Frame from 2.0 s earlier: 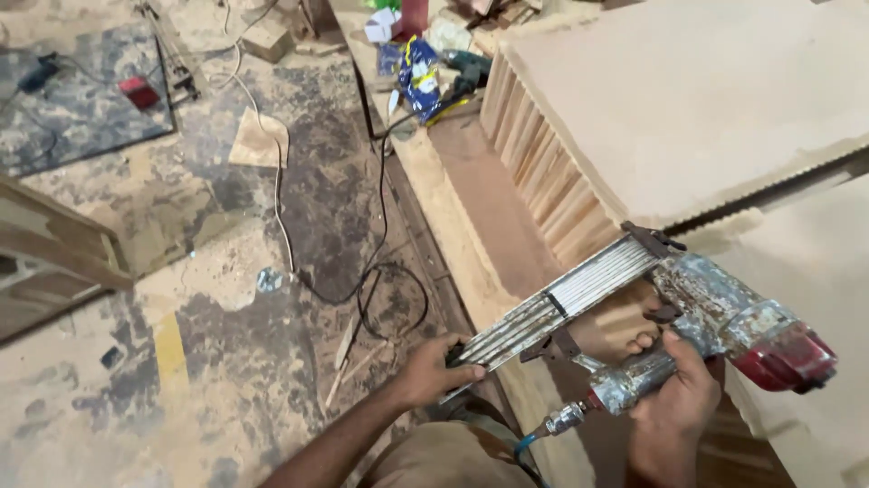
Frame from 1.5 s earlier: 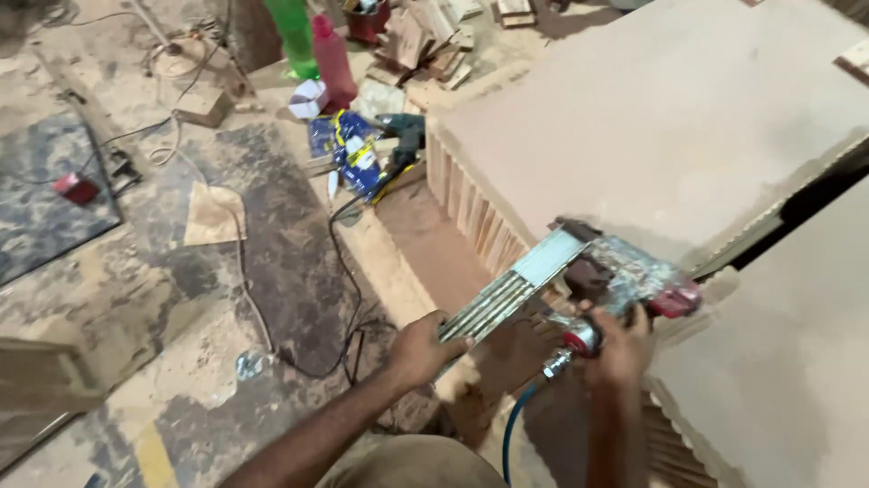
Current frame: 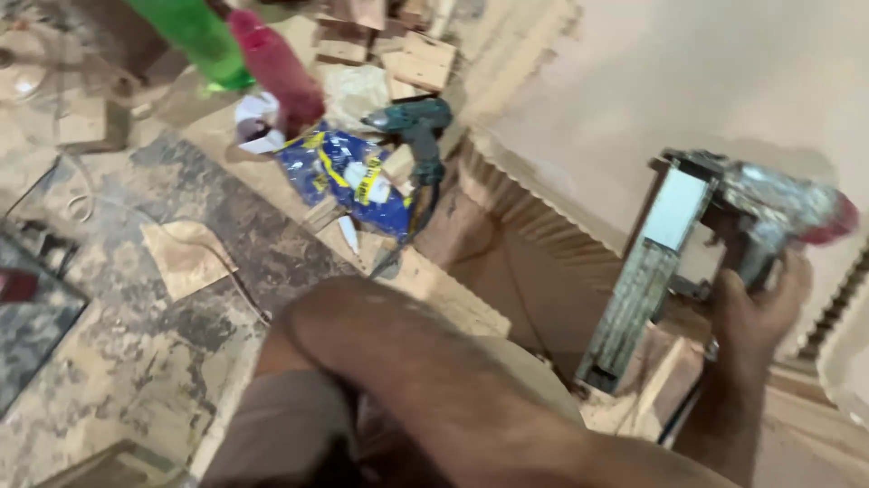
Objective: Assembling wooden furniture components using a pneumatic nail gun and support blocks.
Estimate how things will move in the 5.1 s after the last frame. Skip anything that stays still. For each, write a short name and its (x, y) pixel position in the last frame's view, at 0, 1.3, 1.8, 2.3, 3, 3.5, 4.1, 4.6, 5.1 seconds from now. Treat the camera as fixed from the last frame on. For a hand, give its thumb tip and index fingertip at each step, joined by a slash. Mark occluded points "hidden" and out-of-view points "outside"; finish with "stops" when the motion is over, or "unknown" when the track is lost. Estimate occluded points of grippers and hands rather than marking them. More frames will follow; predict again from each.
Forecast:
pneumatic nail gun: (706, 237) (747, 248) (745, 248) (738, 285) (743, 313) (731, 326) (732, 325) (726, 323) (737, 300)
silver nail strip: hidden hidden hidden hidden hidden (700, 84) (686, 136) (676, 126) (685, 249)
left hand: outside (440, 473)/(468, 468) unknown
right hand: (720, 279)/(765, 251) (772, 302)/(783, 304) (767, 311)/(768, 319) (762, 345)/(819, 324) (756, 363)/(824, 350) (733, 372)/(802, 358) (737, 372)/(802, 355) (736, 370)/(802, 355) (651, 318)/(676, 301)

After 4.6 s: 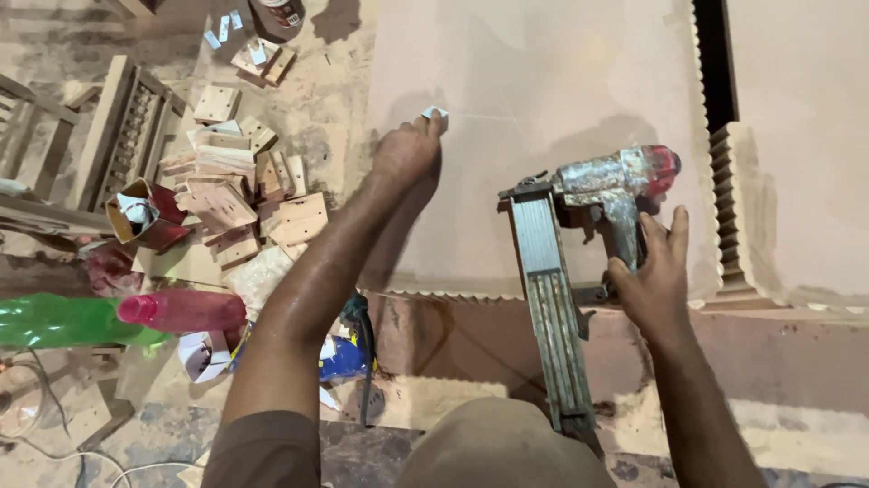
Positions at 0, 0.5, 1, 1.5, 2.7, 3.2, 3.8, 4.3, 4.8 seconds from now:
pneumatic nail gun: (581, 230) (564, 216) (561, 212) (575, 220) (572, 211) (574, 213) (582, 215) (573, 214) (569, 215)
silver nail strip: (432, 115) (491, 212) (512, 224) (532, 230) (532, 223) (534, 221) (537, 224) (533, 230) (523, 221)
left hand: (419, 151)/(429, 112) (480, 214)/(486, 204) (511, 228)/(512, 219) (506, 202)/(503, 183) (489, 181)/(489, 170) (483, 176)/(484, 170) (416, 163)/(398, 148) (459, 279)/(447, 255) (526, 346)/(530, 318)
right hand: (614, 262)/(646, 215) (519, 276)/(529, 248) (515, 280)/(526, 260) (530, 258)/(540, 245) (531, 256)/(541, 243) (534, 254)/(544, 242) (533, 258)/(543, 241) (530, 259)/(547, 243) (533, 246)/(536, 221)

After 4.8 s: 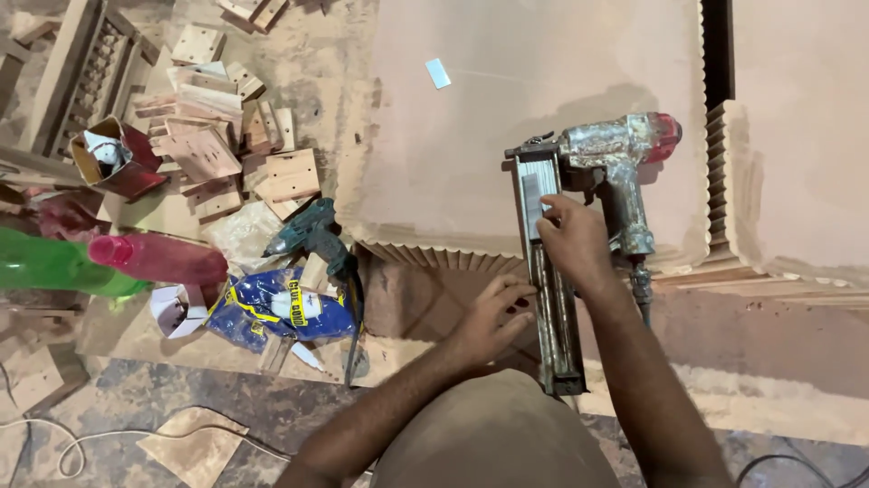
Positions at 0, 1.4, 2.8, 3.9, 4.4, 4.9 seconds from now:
silver nail strip: (437, 73) (437, 73) (455, 114) (460, 164) stops
left hand: (529, 318)/(534, 291) (499, 252)/(502, 229) (441, 131)/(435, 97) (531, 202)/(490, 153) (520, 191)/(496, 160) (501, 204)/(493, 162)
right hand: (541, 220)/(546, 195) (549, 228)/(553, 206) (556, 300)/(563, 275) (554, 373)/(579, 319) (546, 349)/(557, 255) (545, 301)/(583, 233)

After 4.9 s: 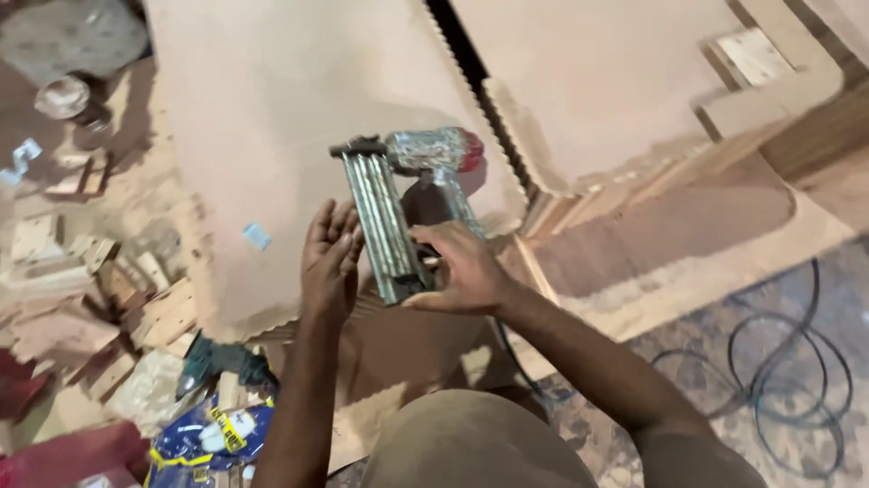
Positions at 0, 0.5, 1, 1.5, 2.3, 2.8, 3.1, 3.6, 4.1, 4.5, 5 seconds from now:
pneumatic nail gun: (405, 192) (409, 188) (383, 206) (377, 211) (402, 241) (704, 216) outside (800, 159) (702, 157) (803, 147) (745, 94)
L-shaped wooden corner template: (794, 88) (794, 88) (794, 88) (794, 88) (794, 88) (794, 88) (794, 88) (618, 135) (539, 169) (594, 109) (639, 178)
left hand: (351, 239)/(332, 204) (442, 258)/(379, 191) (434, 254)/(367, 238) (419, 271)/(364, 246) (389, 295)/(392, 265) (598, 284)/(619, 237) (605, 228)/(561, 152) (535, 241)/(524, 162) (529, 261)/(522, 194) (522, 257)/(507, 185) (503, 271)/(485, 208)
right hand: (411, 308)/(416, 232) (434, 295)/(437, 200) (430, 328)/(421, 231) (432, 327)/(420, 241) (461, 283)/(468, 228) (736, 251)/(720, 224) (842, 272)/(859, 228) (792, 213)/(793, 187) (703, 200)/(694, 170) (797, 176)/(808, 169) (803, 52)/(795, 56)

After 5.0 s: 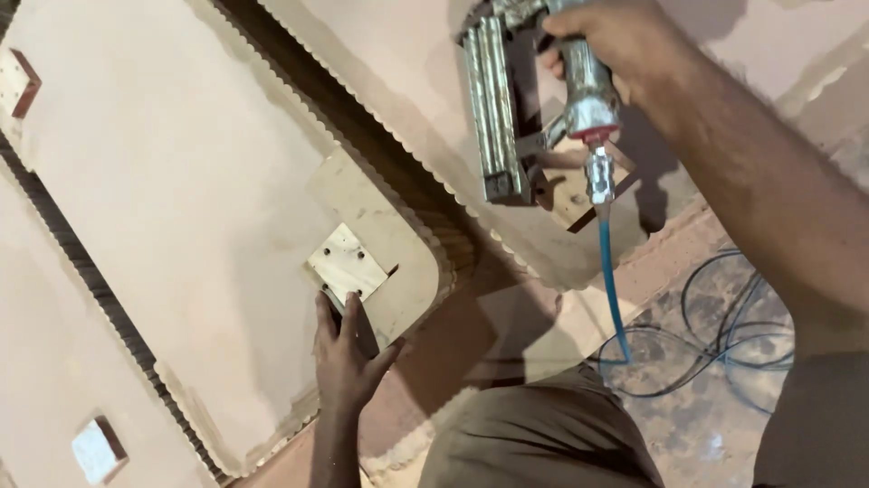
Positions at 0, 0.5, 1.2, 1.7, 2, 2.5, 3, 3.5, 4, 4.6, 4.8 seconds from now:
pneumatic nail gun: (532, 81) (523, 35) (523, 35) (523, 35) (523, 35) (523, 35) outside outside (496, 62) (371, 236) (375, 229)
L-shaped wooden corner template: (407, 282) (401, 272) (335, 308) (352, 324) (378, 313) (346, 334) (315, 361) (300, 365) (279, 366) (280, 382) (282, 385)
left hand: (403, 344)/(355, 293) (413, 341)/(360, 290) (404, 335)/(353, 289) (397, 332)/(351, 281) (393, 333)/(353, 288) (428, 311)/(359, 252) (429, 306)/(366, 254) (427, 309)/(364, 257) (422, 300)/(352, 256) (422, 298)/(340, 251) (421, 293)/(339, 251)
right hand: (559, 22)/(560, 23) (443, 158)/(453, 106) (385, 194)/(382, 177) (389, 183)/(392, 174) (411, 164)/(416, 160) (393, 178)/(394, 167) outside outside (569, 60)/(553, 29) (456, 229)/(393, 160) (470, 220)/(401, 153)

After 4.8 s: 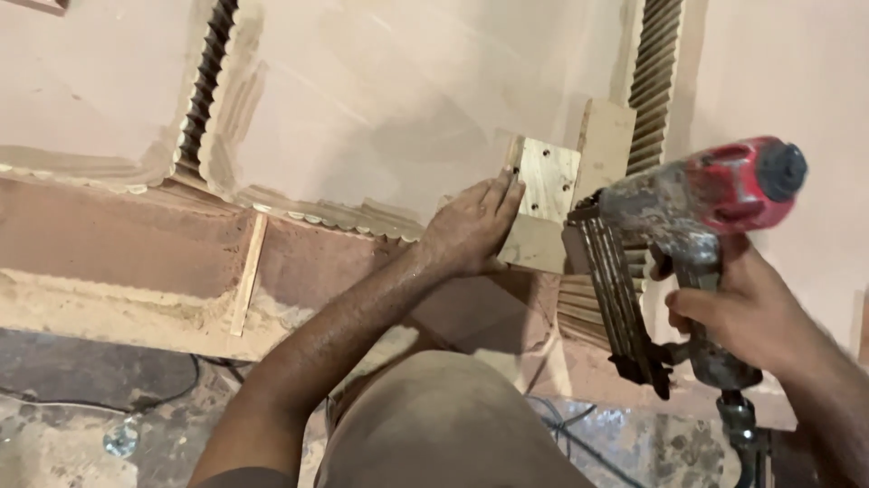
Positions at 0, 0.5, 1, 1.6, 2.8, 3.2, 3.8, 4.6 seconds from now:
pneumatic nail gun: (672, 244) (617, 216) (622, 197) (630, 158) hidden hidden (621, 176) (631, 168)
L-shaped wooden corner template: (550, 248) (511, 235) (519, 234) (534, 242) (580, 235) (549, 205) (287, 120) (418, 155)
left hand: (504, 265)/(517, 176) (465, 259)/(463, 175) (473, 260)/(470, 178) (474, 267)/(476, 181) (499, 244)/(514, 197) (436, 246)/(429, 208) (345, 277)/(323, 233) (445, 211)/(439, 190)
right hand: (678, 300)/(684, 217) (635, 275)/(646, 176) (647, 262)/(661, 156) (660, 221)/(670, 142) unknown

